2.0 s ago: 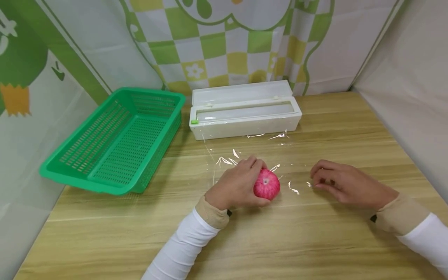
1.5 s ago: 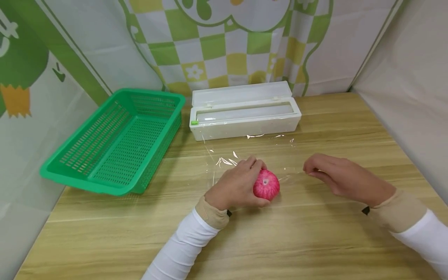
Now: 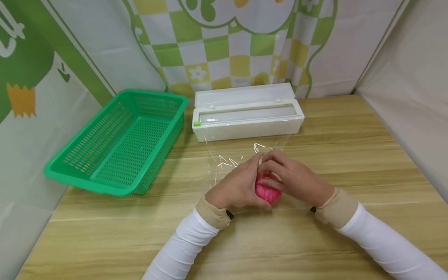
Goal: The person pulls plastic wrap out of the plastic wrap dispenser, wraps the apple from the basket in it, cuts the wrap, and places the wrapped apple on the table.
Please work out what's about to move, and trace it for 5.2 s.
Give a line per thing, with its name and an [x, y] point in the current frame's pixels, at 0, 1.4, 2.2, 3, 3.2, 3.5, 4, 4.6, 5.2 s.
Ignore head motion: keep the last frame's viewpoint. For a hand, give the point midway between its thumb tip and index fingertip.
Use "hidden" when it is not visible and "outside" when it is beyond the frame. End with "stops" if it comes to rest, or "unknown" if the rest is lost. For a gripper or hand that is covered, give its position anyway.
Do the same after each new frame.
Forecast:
left hand: [264, 180] [221, 190] [205, 205] [229, 182] [238, 177] [250, 176] [264, 175] [263, 178] [259, 174]
right hand: [253, 179] [254, 190] [255, 189] [255, 189] [254, 186] [255, 176] [258, 173] [258, 182] [260, 188]

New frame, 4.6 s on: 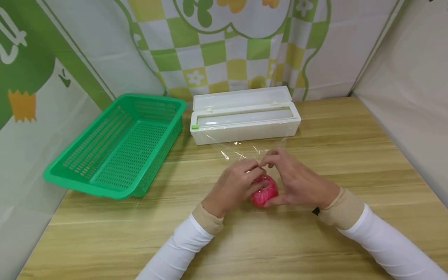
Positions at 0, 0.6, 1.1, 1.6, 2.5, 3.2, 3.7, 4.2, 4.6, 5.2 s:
red apple: [264, 191] [263, 190] [262, 184] [261, 181] [259, 178] [258, 176] [257, 174] [257, 172] [257, 170] [256, 165]
clear plastic wrap sheet: [248, 152] [248, 152] [248, 152] [248, 151] [249, 149] [248, 147] [248, 146] [248, 146] [248, 145] [248, 142]
left hand: [260, 179] [256, 176] [255, 182] [250, 184] [249, 180] [248, 177] [247, 172] [249, 181] [249, 178] [249, 167]
right hand: [255, 184] [257, 190] [260, 183] [258, 177] [257, 179] [253, 176] [254, 172] [252, 170] [253, 166] [253, 156]

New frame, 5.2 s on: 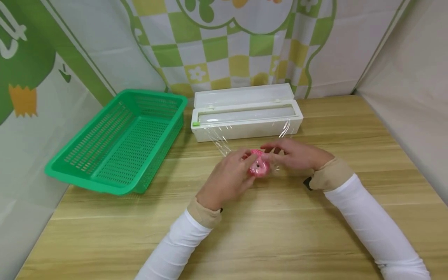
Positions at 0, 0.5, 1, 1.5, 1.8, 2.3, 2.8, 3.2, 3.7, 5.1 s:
red apple: [257, 163] [256, 159] [255, 157] [256, 154] [256, 154] [255, 153] [255, 152] [255, 149] [256, 144] [257, 138]
clear plastic wrap sheet: [250, 140] [250, 139] [249, 136] [250, 135] [250, 135] [249, 135] [250, 133] [251, 132] [254, 133] [264, 134]
left hand: [250, 166] [248, 161] [248, 158] [247, 156] [240, 150] [239, 151] [244, 153] [247, 149] [248, 144] [253, 137]
right hand: [255, 154] [253, 160] [249, 158] [250, 155] [250, 153] [249, 153] [249, 149] [249, 148] [247, 143] [278, 115]

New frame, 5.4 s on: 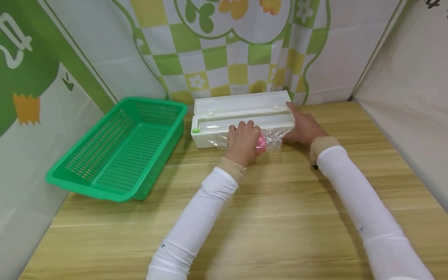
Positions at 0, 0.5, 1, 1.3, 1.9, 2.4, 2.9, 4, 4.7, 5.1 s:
red apple: [255, 143] [256, 146] [257, 153] [257, 156] [258, 162] [260, 167] [263, 176] [269, 207] [272, 225] [265, 223]
clear plastic wrap sheet: [263, 139] [261, 140] [260, 141] [260, 143] [255, 143] [252, 144] [249, 145] [248, 161] [250, 173] [249, 171]
left hand: [252, 143] [251, 147] [249, 155] [249, 158] [251, 165] [253, 172] [251, 179] [252, 206] [257, 219] [253, 222]

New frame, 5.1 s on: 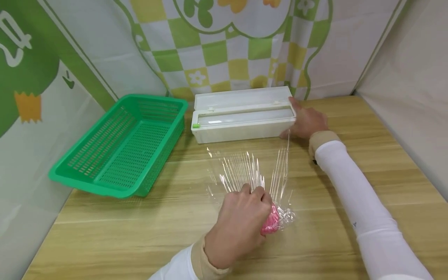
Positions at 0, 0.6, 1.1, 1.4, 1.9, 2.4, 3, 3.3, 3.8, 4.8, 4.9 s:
red apple: [266, 219] [261, 215] [260, 214] [259, 212] [258, 210] [259, 208] [256, 205] [256, 205] [255, 204] [252, 187] [252, 186]
clear plastic wrap sheet: [250, 167] [248, 164] [247, 164] [247, 163] [249, 164] [247, 163] [246, 163] [246, 163] [243, 164] [243, 154] [244, 153]
left hand: [254, 218] [256, 215] [255, 213] [255, 212] [252, 210] [253, 207] [229, 206] [206, 213] [199, 220] [245, 186] [246, 184]
right hand: [277, 116] [277, 116] [289, 137] [280, 193] [295, 207] [265, 209] [255, 204] [254, 205] [254, 202] [246, 178] [245, 176]

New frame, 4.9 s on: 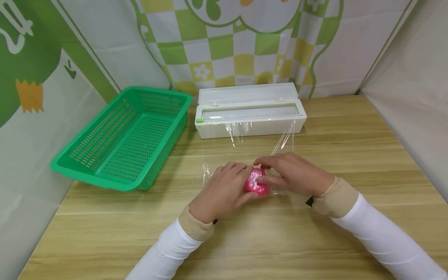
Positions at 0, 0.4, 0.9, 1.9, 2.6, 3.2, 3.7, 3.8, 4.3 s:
red apple: [256, 183] [256, 179] [255, 169] [251, 152] [250, 143] stops
clear plastic wrap sheet: [249, 150] [248, 146] [248, 139] [249, 133] [244, 130] [237, 136] stops
left hand: [250, 181] [248, 177] [251, 162] [242, 146] [243, 135] [194, 118] [193, 121] [194, 120] [200, 122]
right hand: [249, 173] [249, 179] [245, 164] [244, 150] [242, 139] [242, 135] stops

